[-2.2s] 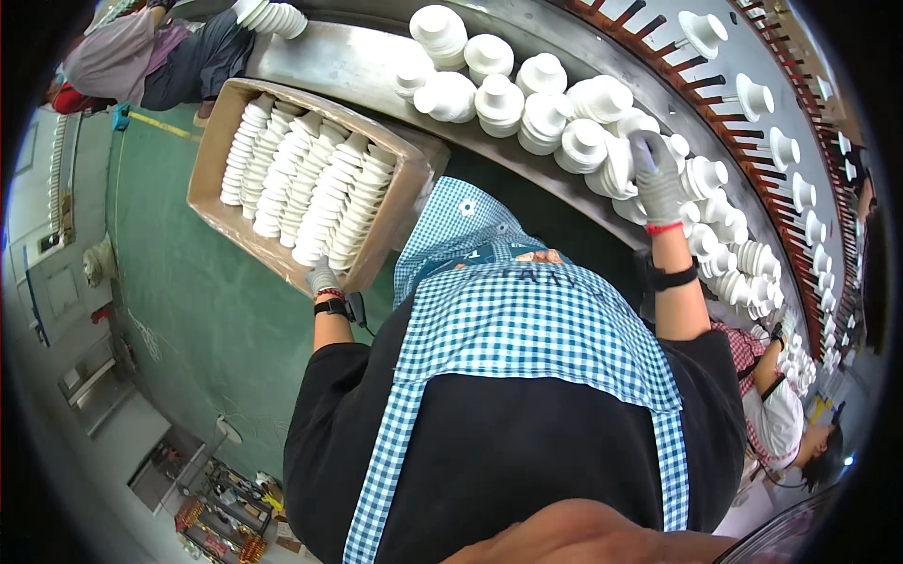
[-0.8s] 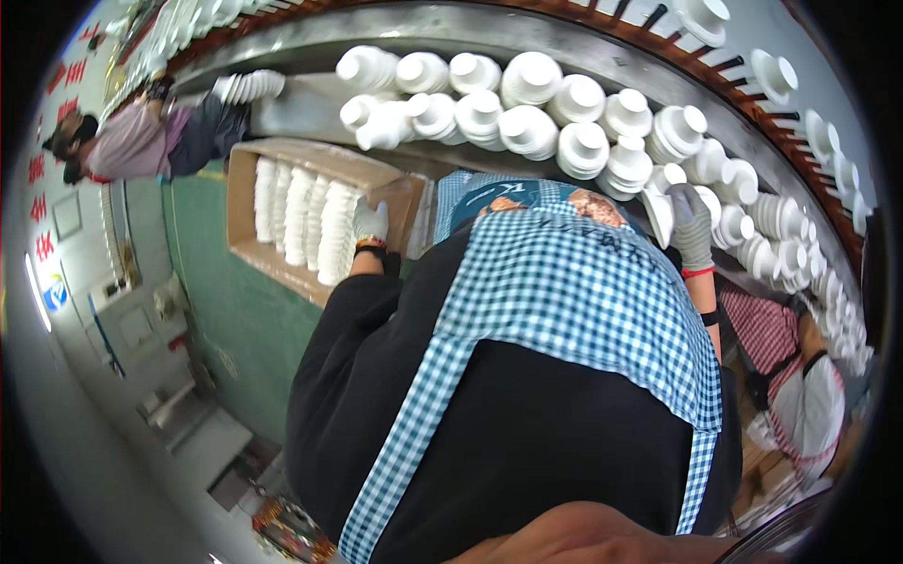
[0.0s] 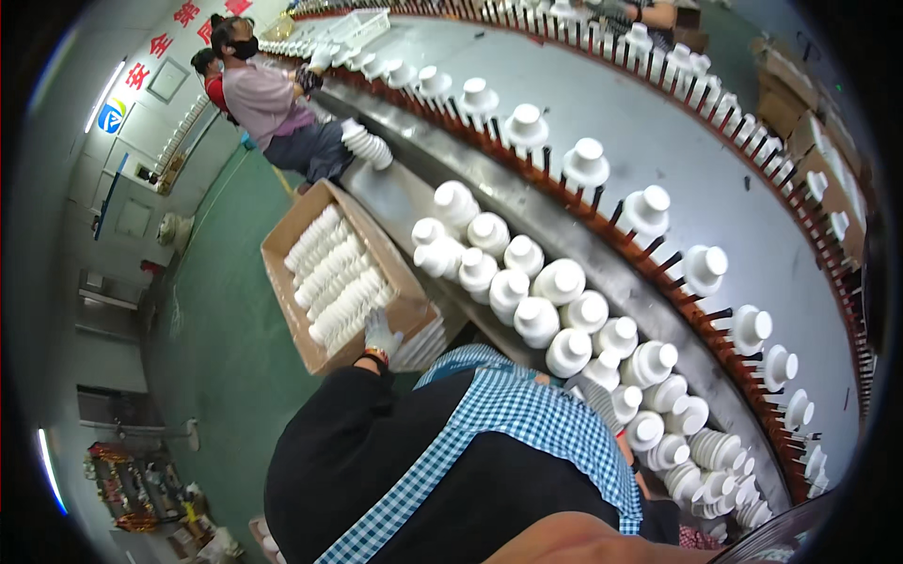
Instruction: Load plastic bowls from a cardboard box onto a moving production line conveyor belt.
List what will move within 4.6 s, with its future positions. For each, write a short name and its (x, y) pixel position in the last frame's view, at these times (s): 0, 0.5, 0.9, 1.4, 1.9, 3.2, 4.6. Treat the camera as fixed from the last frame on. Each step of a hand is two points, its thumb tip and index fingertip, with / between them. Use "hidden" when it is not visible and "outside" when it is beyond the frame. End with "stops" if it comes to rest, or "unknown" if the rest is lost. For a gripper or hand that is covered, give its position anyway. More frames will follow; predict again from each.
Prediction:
white plastic bowl: (581, 389) (593, 388) (574, 400) (594, 400) (595, 406) (710, 294) (481, 103)
left hand: (401, 334)/(378, 309) (404, 333)/(379, 307) (397, 324)/(375, 300) (400, 322)/(378, 304) (412, 246)/(401, 244) (705, 312)/(705, 305) (600, 301)/(598, 303)
right hand: (583, 382)/(587, 377) (588, 388)/(591, 385) (561, 398)/(566, 395) (577, 394)/(579, 389) (607, 396)/(606, 394) (725, 282)/(728, 281) (591, 318)/(613, 308)

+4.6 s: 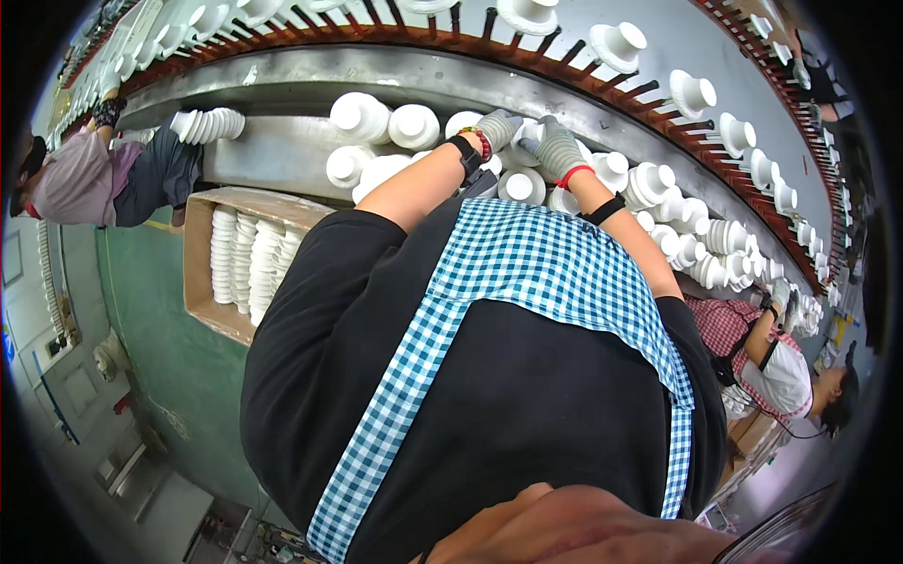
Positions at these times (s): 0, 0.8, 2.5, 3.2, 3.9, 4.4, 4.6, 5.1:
white plastic bowl: (525, 141) (530, 138) (537, 136) (726, 119) (647, 30) (557, 14) (618, 8) (618, 8)
white plastic bowl: hidden hidden hidden (563, 133) (563, 133) (563, 133) (563, 133) (564, 106)
left hand: (522, 120)/(519, 123) (520, 108)/(521, 122) (513, 104)/(503, 104) (619, 122)/(630, 99) (605, 63)/(602, 54) (533, 56)/(531, 46) (484, 56)/(489, 49) (531, 118)/(545, 118)
right hand: (524, 143)/(542, 122) (528, 133)/(548, 122) (540, 129)/(556, 117) (736, 119)/(735, 109) (621, 5)/(620, 6) (537, 2)/outside (528, 30)/(533, 13) (579, 115)/(585, 84)

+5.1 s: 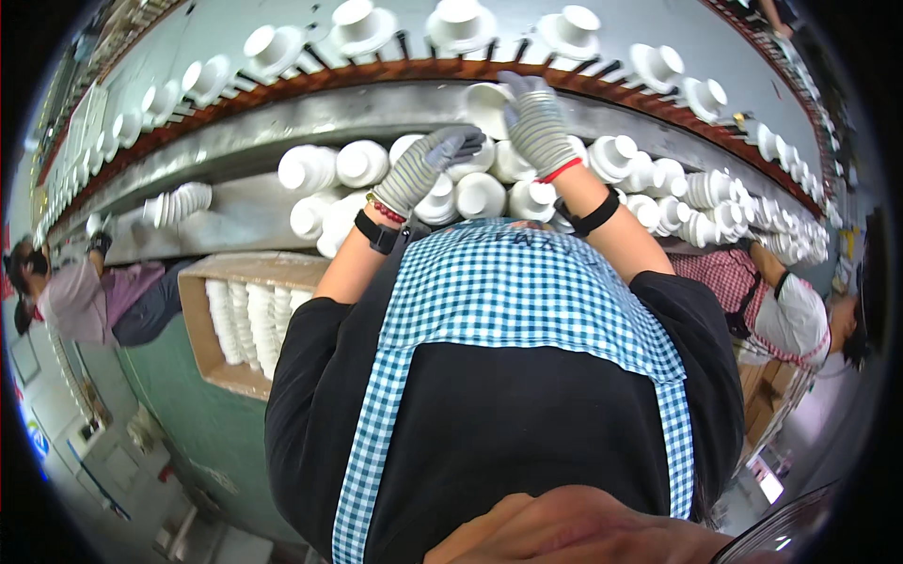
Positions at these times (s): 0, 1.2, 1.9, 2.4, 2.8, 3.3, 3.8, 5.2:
white plastic bowl: (488, 109) (687, 77) (623, 63) hidden hidden hidden (291, 45) (291, 45)
stack of white plastic bowls: (308, 168) (308, 168) (308, 168) (308, 168) (308, 168) (328, 161) (319, 137) (544, 171)
white plastic bowl: hidden hidden hidden hidden hidden (315, 160) (304, 143) (587, 137)
left hand: (452, 135)/(470, 128) (646, 109)/(643, 80) (607, 73)/(600, 57) (445, 151)/(445, 142) (345, 203)/(341, 197) (333, 163)/(302, 148) (328, 145)/(304, 126) (541, 135)/(559, 138)
right hand: (506, 113)/(504, 78) (678, 46)/(681, 48) (605, 42)/(612, 38) (573, 117)/(582, 93) (547, 201)/(558, 168) (551, 183)/(564, 150) (538, 180)/(550, 146) (580, 142)/(586, 124)

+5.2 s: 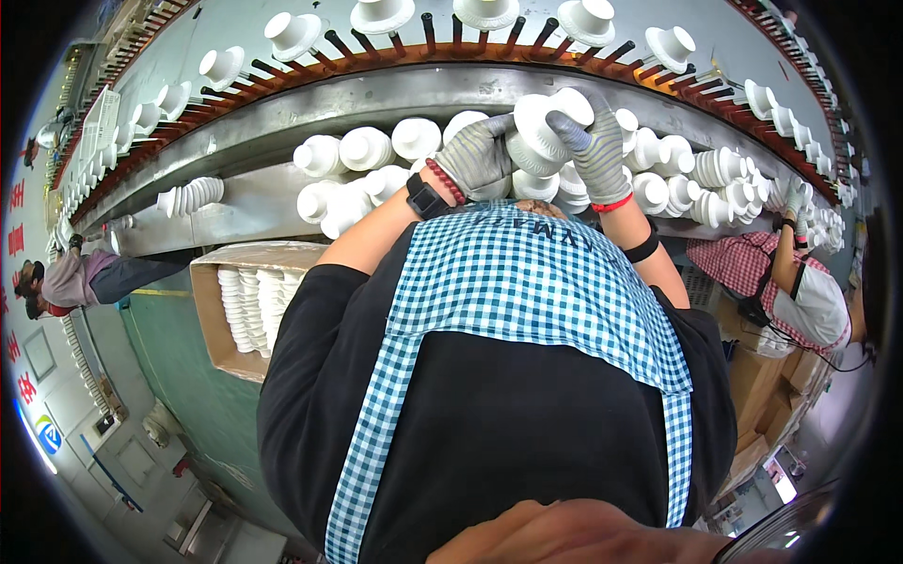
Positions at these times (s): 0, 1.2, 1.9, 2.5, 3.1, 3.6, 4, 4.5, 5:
stack of white plastic bowls: (535, 149) (565, 135) stops
white plastic bowl: (543, 124) (692, 70) (671, 37) (664, 58) (805, 144) stops
white plastic bowl: (562, 113) (711, 74) (675, 21) (663, 37) outside (762, 120) (772, 174) (780, 166) (784, 141)
left hand: (512, 113)/(536, 115) (624, 83)/(620, 62) (661, 81)/(660, 71) (650, 57)/(637, 32) (552, 21)/(555, 18) (561, 59)/(553, 54) (717, 107)/(723, 108) (706, 127)/(710, 128) (738, 152)/(739, 154)
right hand: (549, 120)/(563, 98) (729, 68)/(699, 51) (680, 10)/(654, 17) (651, 43)/(648, 22) outside (777, 124)/(763, 105) (787, 176)/(779, 166) (792, 170)/(787, 162) (798, 141)/(789, 132)

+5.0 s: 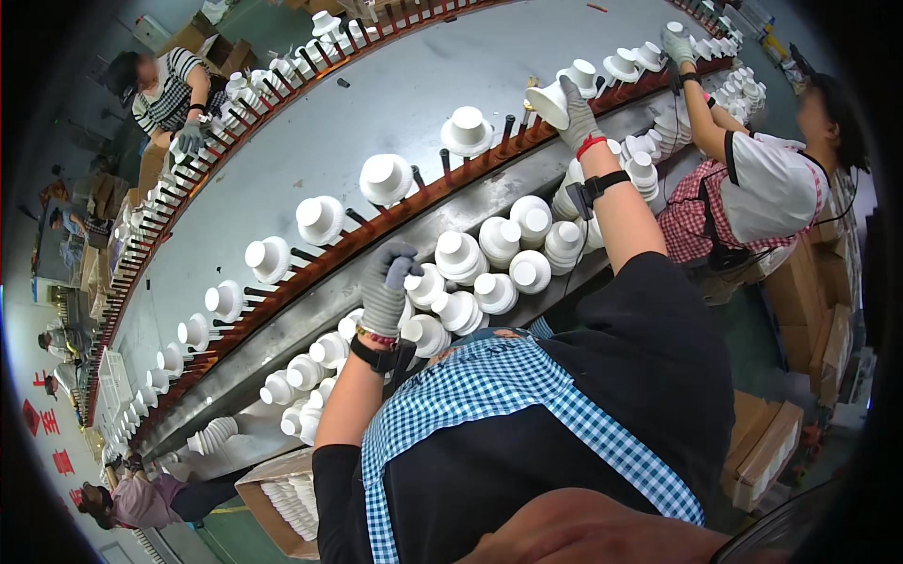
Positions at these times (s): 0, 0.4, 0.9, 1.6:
white plastic bowl: (550, 103) (540, 106) (491, 99) (450, 158)
left hand: (403, 261)/(411, 257) (492, 201)/(486, 184) (493, 149)/(487, 136) (459, 173)/(445, 161)
right hand: (561, 78)/(550, 81) (552, 79)/(540, 83) (479, 79)/(487, 78) (440, 148)/(441, 141)

